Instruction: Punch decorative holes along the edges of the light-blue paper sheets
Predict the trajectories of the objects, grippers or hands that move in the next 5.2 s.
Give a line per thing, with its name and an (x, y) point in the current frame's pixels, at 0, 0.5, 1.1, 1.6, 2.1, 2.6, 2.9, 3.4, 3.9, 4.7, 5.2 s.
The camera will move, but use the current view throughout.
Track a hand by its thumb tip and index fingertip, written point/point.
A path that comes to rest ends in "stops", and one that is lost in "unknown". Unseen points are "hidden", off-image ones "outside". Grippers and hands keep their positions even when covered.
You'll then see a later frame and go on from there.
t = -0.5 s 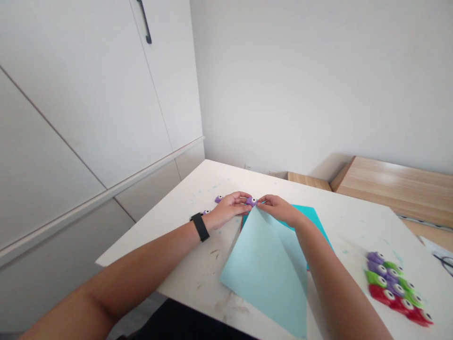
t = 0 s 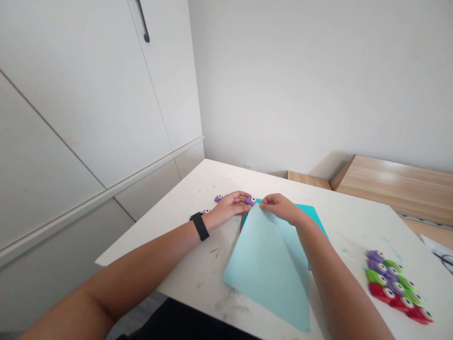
light-blue paper sheet: (269, 263) (269, 258) (275, 254) (277, 248) (277, 241) stops
right hand: (261, 206)/(263, 210) (259, 203)/(259, 206) (260, 206)/(258, 208) (259, 203)/(258, 205) (258, 202)/(258, 204) stops

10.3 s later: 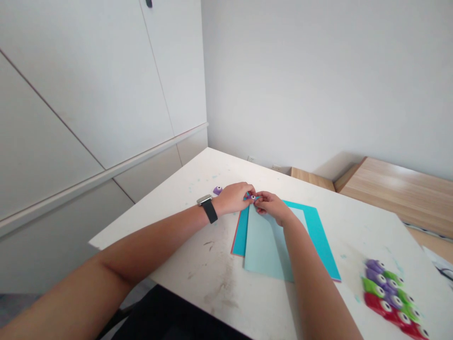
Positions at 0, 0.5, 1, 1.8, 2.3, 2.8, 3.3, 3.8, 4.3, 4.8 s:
purple one-eyed hole punch: (251, 196) (251, 197) (250, 197) (233, 180) (228, 181) (222, 181) stops
purple one-eyed hole punch: (375, 266) (375, 266) (375, 266) (375, 266) (375, 266) (375, 266) (375, 266) (375, 266) (378, 265) (312, 227)
left hand: (253, 200)/(254, 196) (254, 199)/(254, 195) (252, 202)/(254, 197) (234, 183)/(236, 181) (240, 187)/(243, 181) unknown
right hand: (255, 204)/(253, 198) (251, 204)/(252, 200) (257, 202)/(255, 198) (262, 197)/(261, 199) (265, 196)/(263, 198) (266, 194)/(265, 198) (260, 194)/(259, 195) (345, 214)/(338, 208) (377, 263)/(376, 257) (359, 235)/(364, 237)

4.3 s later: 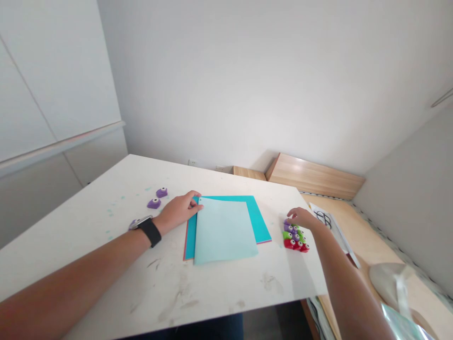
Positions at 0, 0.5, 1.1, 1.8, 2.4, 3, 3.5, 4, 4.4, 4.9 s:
purple one-eyed hole punch: (289, 222) (252, 212) (193, 196) (198, 197) (196, 196) (198, 200) (197, 200) (197, 202) stops
right hand: (289, 222)/(289, 218) (279, 208)/(282, 208) (194, 194)/(198, 197) (202, 201)/(203, 201) (205, 202)/(208, 206) stops

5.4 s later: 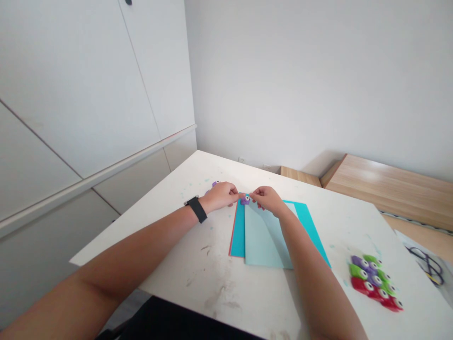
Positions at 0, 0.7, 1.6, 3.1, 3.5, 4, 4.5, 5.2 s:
left hand: (245, 196)/(238, 199) (250, 200)/(240, 205) (249, 203)/(245, 202) (250, 202)/(243, 199) (247, 207)/(247, 198) (251, 198)/(249, 196) (247, 205)/(247, 198) (249, 204)/(251, 198)
right hand: (251, 194)/(253, 198) (248, 199)/(250, 203) (247, 202)/(254, 204) (247, 199)/(252, 202) (246, 200)/(248, 201) (244, 200)/(248, 203) (247, 197)/(252, 203) (254, 197)/(253, 197)

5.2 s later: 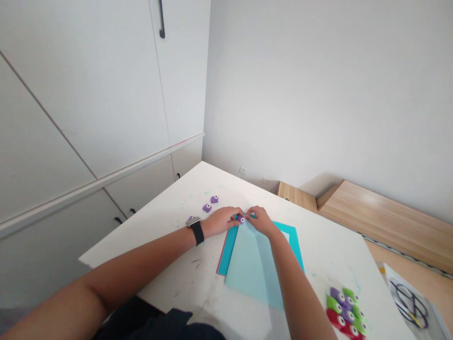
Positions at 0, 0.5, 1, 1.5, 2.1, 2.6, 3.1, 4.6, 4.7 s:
light-blue paper sheet: (258, 262) (256, 250) (257, 248) (259, 249) (257, 249) (254, 253) (251, 257) (259, 269) (258, 270)
purple one-eyed hole punch: (240, 219) (243, 211) (244, 210) (242, 211) (241, 211) (243, 213) (242, 214) (246, 227) (246, 226)
left hand: (241, 225)/(244, 218) (248, 215)/(247, 212) (248, 216)/(247, 212) (246, 216)/(246, 212) (246, 216)/(246, 213) (245, 219)/(247, 213) (244, 221)/(248, 210) (244, 234)/(248, 224) (244, 235)/(249, 225)
right hand: (247, 217)/(246, 217) (253, 207)/(251, 209) (254, 206)/(252, 208) (252, 207)/(250, 208) (247, 211)/(247, 208) (248, 220)/(250, 216) (245, 220)/(247, 216) (249, 235)/(245, 225) (250, 235)/(245, 225)

